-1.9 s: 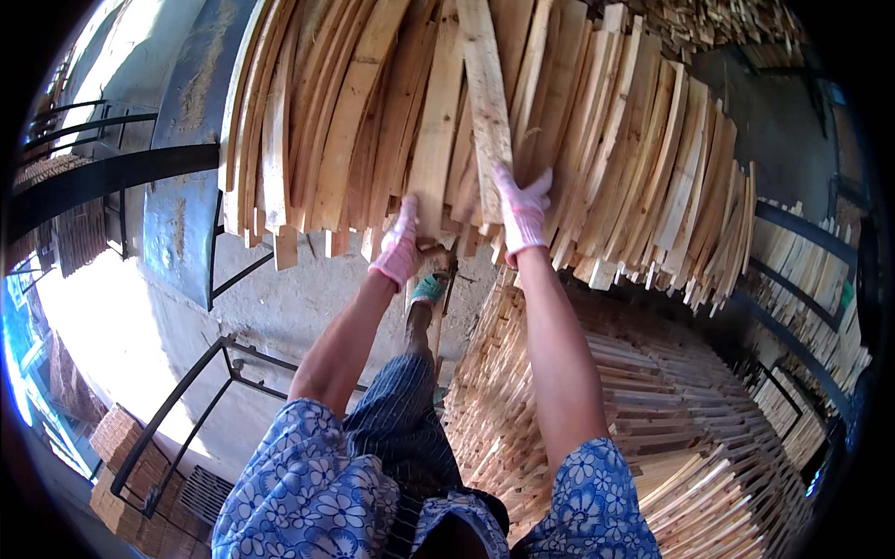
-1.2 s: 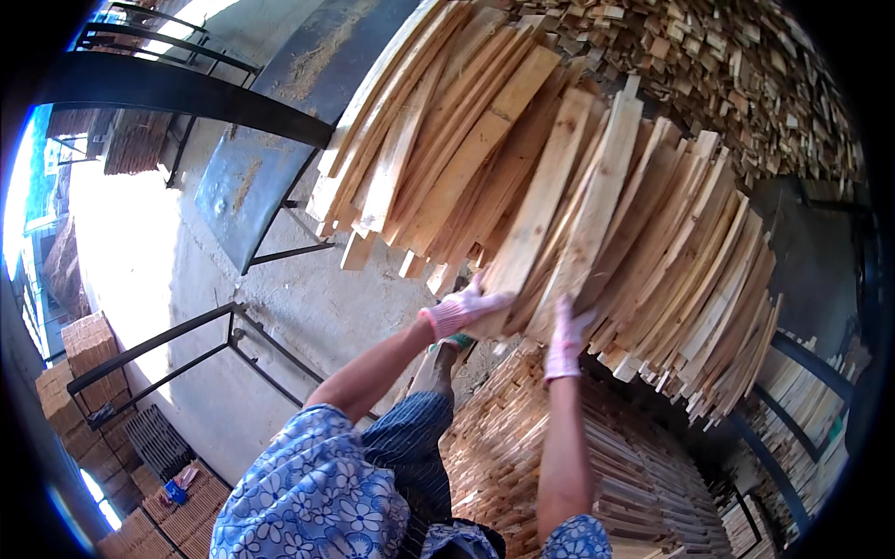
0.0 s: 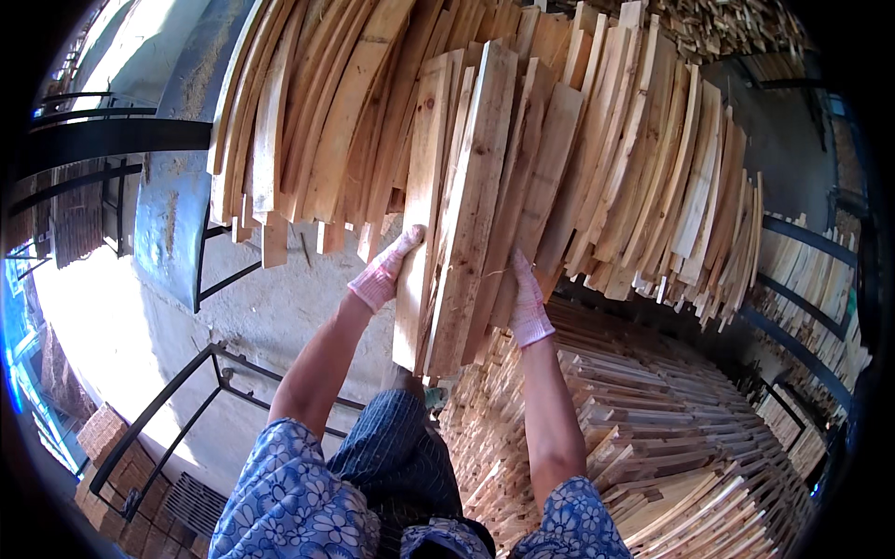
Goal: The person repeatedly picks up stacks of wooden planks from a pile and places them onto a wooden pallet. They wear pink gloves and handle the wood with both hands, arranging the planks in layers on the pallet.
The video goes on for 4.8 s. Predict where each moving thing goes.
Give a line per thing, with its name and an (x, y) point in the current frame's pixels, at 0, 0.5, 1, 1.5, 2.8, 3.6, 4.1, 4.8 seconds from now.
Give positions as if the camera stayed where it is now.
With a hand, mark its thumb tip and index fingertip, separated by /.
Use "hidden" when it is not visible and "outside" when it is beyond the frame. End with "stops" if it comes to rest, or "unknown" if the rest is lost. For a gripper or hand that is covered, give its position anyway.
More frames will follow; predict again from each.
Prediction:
bundle of wooden planks: (473, 210) (446, 307) (562, 355) (623, 532) (613, 526) (615, 532) (616, 489) (615, 503)
left hand: (412, 228)/(425, 238) (397, 312)/(404, 311) (446, 356)/(447, 328) (655, 547)/(666, 502) (596, 532)/(646, 517) (621, 532)/(663, 516) (633, 476)/(676, 474) (626, 507)/(667, 504)
right hand: (521, 251)/(497, 248) (486, 320)/(478, 308) (571, 446)/(572, 401) (624, 557)/(624, 541) outside (612, 544)/(629, 544) (540, 558)/(557, 556) outside

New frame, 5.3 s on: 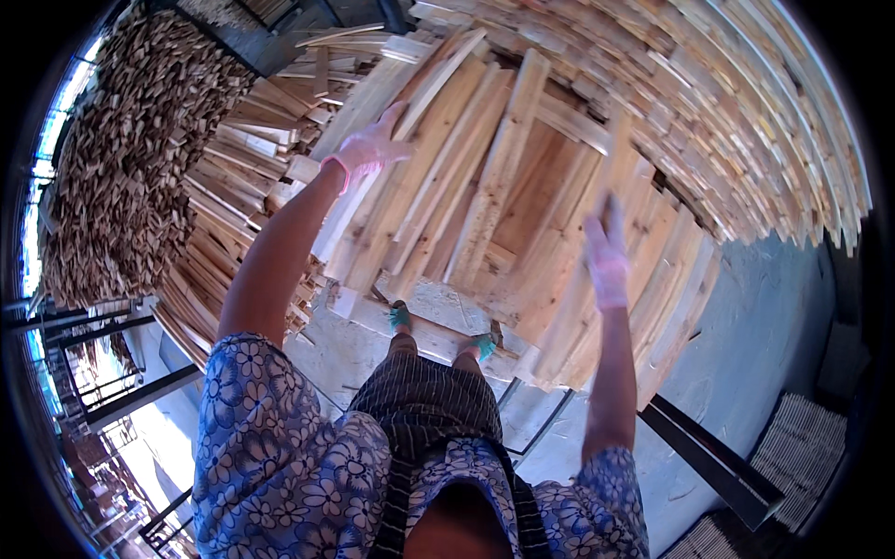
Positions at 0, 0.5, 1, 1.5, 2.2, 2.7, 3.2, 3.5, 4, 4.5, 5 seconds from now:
bundle of wooden planks: (420, 168) (422, 164) (436, 158) (419, 163) stops
narrow wooden spacer slats: hidden (527, 202) (662, 229) (665, 220) (662, 217) stops
narrow wooden spacer slats: hidden hidden hidden (501, 169) (515, 366) (512, 404) (517, 377) (523, 364) (574, 333) (573, 327) (576, 325)
left hand: (410, 153)/(396, 108) (418, 193)/(415, 152) (434, 201)/(428, 143) (512, 186)/(485, 146) (524, 361)/(529, 359) (530, 406)/(528, 408) (533, 372)/(535, 365) (537, 364)/(542, 365) (541, 380)/(535, 349) (470, 255)/(491, 244) (397, 175)/(377, 137)
right hand: (592, 217)/(613, 194) (518, 192)/(550, 158) (664, 251)/(646, 214) (656, 213)/(636, 185) (656, 224)/(635, 192) (678, 334)/(689, 331) (683, 321)/(688, 319) (658, 327)/(681, 307) (601, 371)/(594, 348) (599, 356)/(584, 331) (526, 283)/(535, 246)

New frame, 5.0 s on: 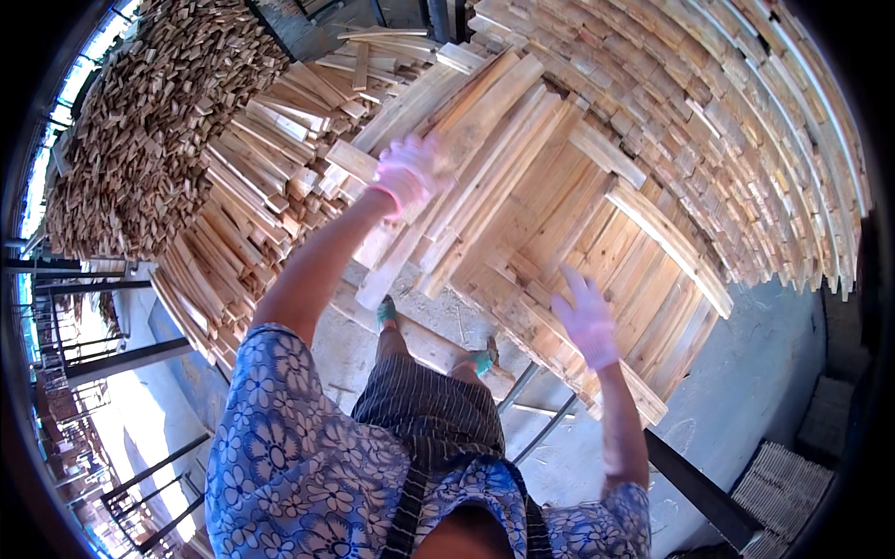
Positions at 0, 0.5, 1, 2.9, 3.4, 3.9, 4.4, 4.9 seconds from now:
bundle of wooden planks: (468, 175) (488, 161) hidden hidden hidden hidden hidden hidden
wide pale wooden plank: hidden hidden (420, 121) (411, 101) (411, 101) (411, 101) (414, 105) (411, 111)
flat wooden plank: hidden hidden (527, 188) (595, 227) (595, 227) (600, 234) (600, 236) (550, 187)
light wooden plank: hidden hidden hidden (521, 201) (542, 196) (542, 196) (542, 196) (485, 169)
yellowish wooden plank: hidden hidden (460, 158) (451, 202) (437, 232) (482, 168) (490, 175) (490, 175)
left hand: (446, 176)/(432, 136) (476, 179)/(485, 152) (420, 123)/(425, 107) (466, 198)/(466, 162) (445, 242)/(443, 197) (499, 171)/(500, 134) (412, 109)/(397, 91) (401, 124)/(396, 117)
right hand: (554, 301)/(566, 267) (495, 175)/(535, 173) (531, 201)/(566, 198) (549, 183)/(568, 186) (484, 177)/(515, 167) (577, 244)/(618, 228) (598, 246)/(603, 242) (551, 179)/(576, 176)

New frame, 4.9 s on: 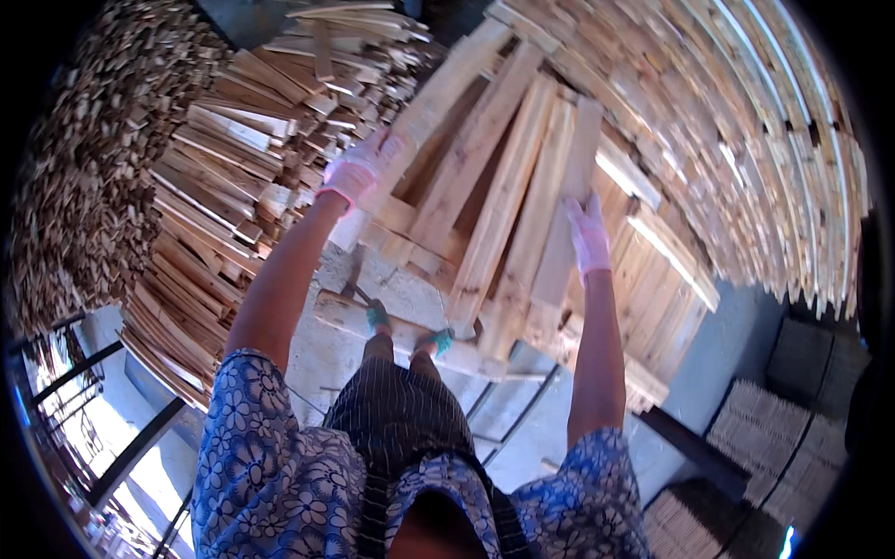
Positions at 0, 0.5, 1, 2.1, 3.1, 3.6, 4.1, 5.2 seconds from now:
bundle of wooden planks: hidden hidden hidden (174, 354) (170, 348) (172, 344) (172, 343) (207, 320)
flat wooden plank: (571, 210) (539, 185) (532, 193) hidden hidden hidden hidden hidden
light wooden plank: (536, 224) (479, 192) (485, 198) hidden hidden hidden hidden hidden
yellowish wooden plank: (503, 196) (477, 170) (465, 163) hidden hidden hidden hidden hidden
left hand: (407, 146)/(393, 129) (409, 131)/(396, 127) (378, 156)/(393, 130) (344, 394)/(341, 384) (202, 371)/(211, 375) (192, 347)/(208, 355) (192, 351)/(208, 353) (219, 352)/(236, 332)
right hand: (577, 206)/(594, 196) (536, 177)/(560, 181) (531, 173)/(554, 174) (528, 277)/(535, 240) (198, 347)/(196, 301) (190, 331)/(200, 292) (196, 330)/(208, 292) (227, 337)/(236, 310)

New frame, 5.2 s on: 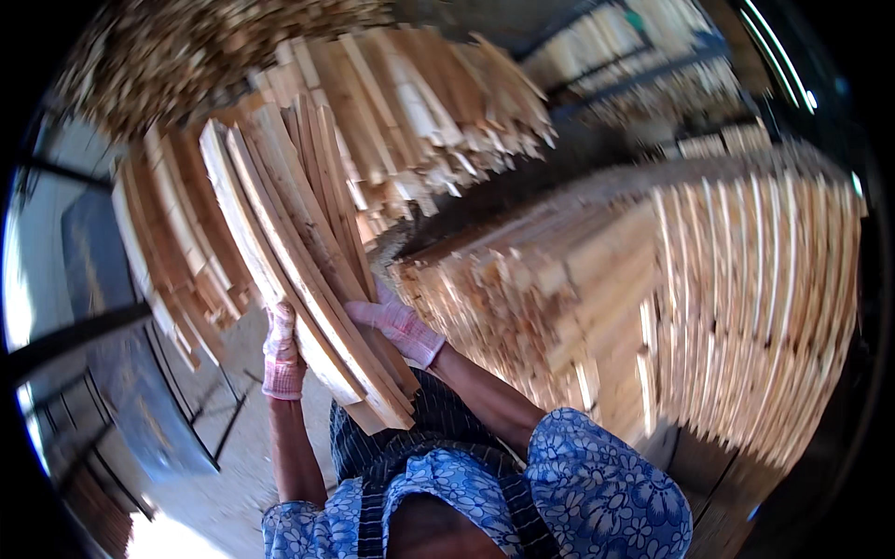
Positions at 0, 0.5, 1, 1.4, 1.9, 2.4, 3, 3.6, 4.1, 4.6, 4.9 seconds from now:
bundle of wooden planks: (308, 266) (610, 356) (613, 400) (612, 418) (611, 401) (615, 404) (615, 404) (626, 403) (618, 409) (632, 409) (639, 418)
knotty pale wooden plank: hidden hidden (622, 395) (618, 334) (612, 335) (620, 310) (605, 291) stops
left hand: (280, 311)/(290, 292) (596, 367)/(583, 337) (618, 406)/(618, 380) (588, 352)/(606, 328) (586, 353)/(596, 334) (608, 325)/(609, 303) (581, 239)/(562, 221) (595, 264)/(604, 237) (615, 414)/(623, 378) (600, 359)/(616, 348) (603, 364)/(615, 354)
right hand: (353, 308)/(351, 277) (591, 401)/(592, 384) (601, 441)/(611, 439) (615, 458)/(619, 455) (594, 372)/(606, 377) (608, 363)/(626, 364) (606, 363)/(615, 365) (609, 378)/(625, 378) (610, 416)/(626, 414) (611, 398)/(628, 394) (605, 374)/(624, 368)

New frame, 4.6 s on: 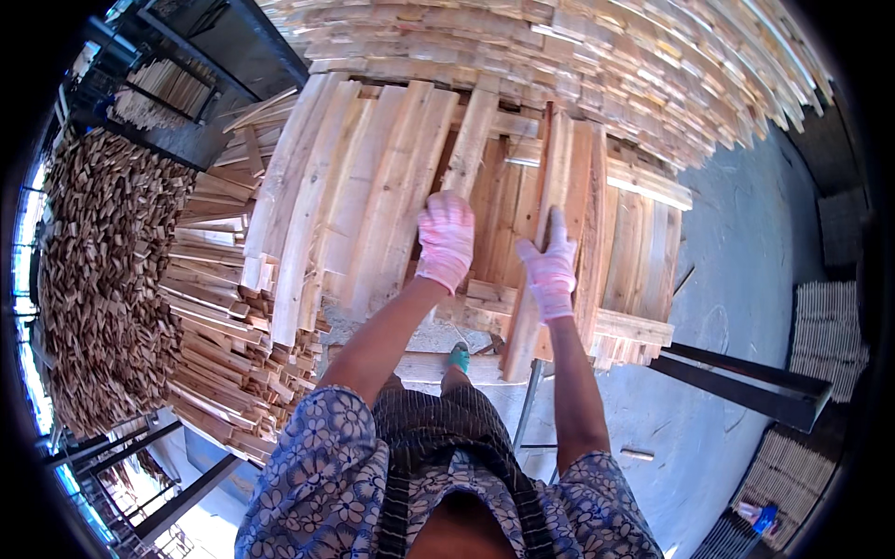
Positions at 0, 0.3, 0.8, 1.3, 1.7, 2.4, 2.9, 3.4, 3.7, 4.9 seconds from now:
bundle of wooden planks: (573, 238) (589, 243) (589, 243) (600, 240) (518, 219) (484, 244) hidden hidden hidden hidden
left hand: (471, 224)/(471, 197) (473, 228)/(472, 204) (448, 251)/(440, 212) (446, 252)/(440, 214) (450, 253)/(441, 214) (457, 245)/(443, 210) (248, 383)/(246, 386) (238, 381)/(228, 391) (264, 375)/(254, 388) (252, 387)/(260, 388)
right hand: (534, 248)/(573, 217) (505, 229)/(533, 194) (481, 205)/(507, 187) (583, 262)/(620, 225) (517, 217)/(544, 199) (519, 204)/(551, 185) (264, 373)/(260, 361) (241, 377)/(255, 360) (269, 371)/(275, 350) (241, 374)/(247, 358)

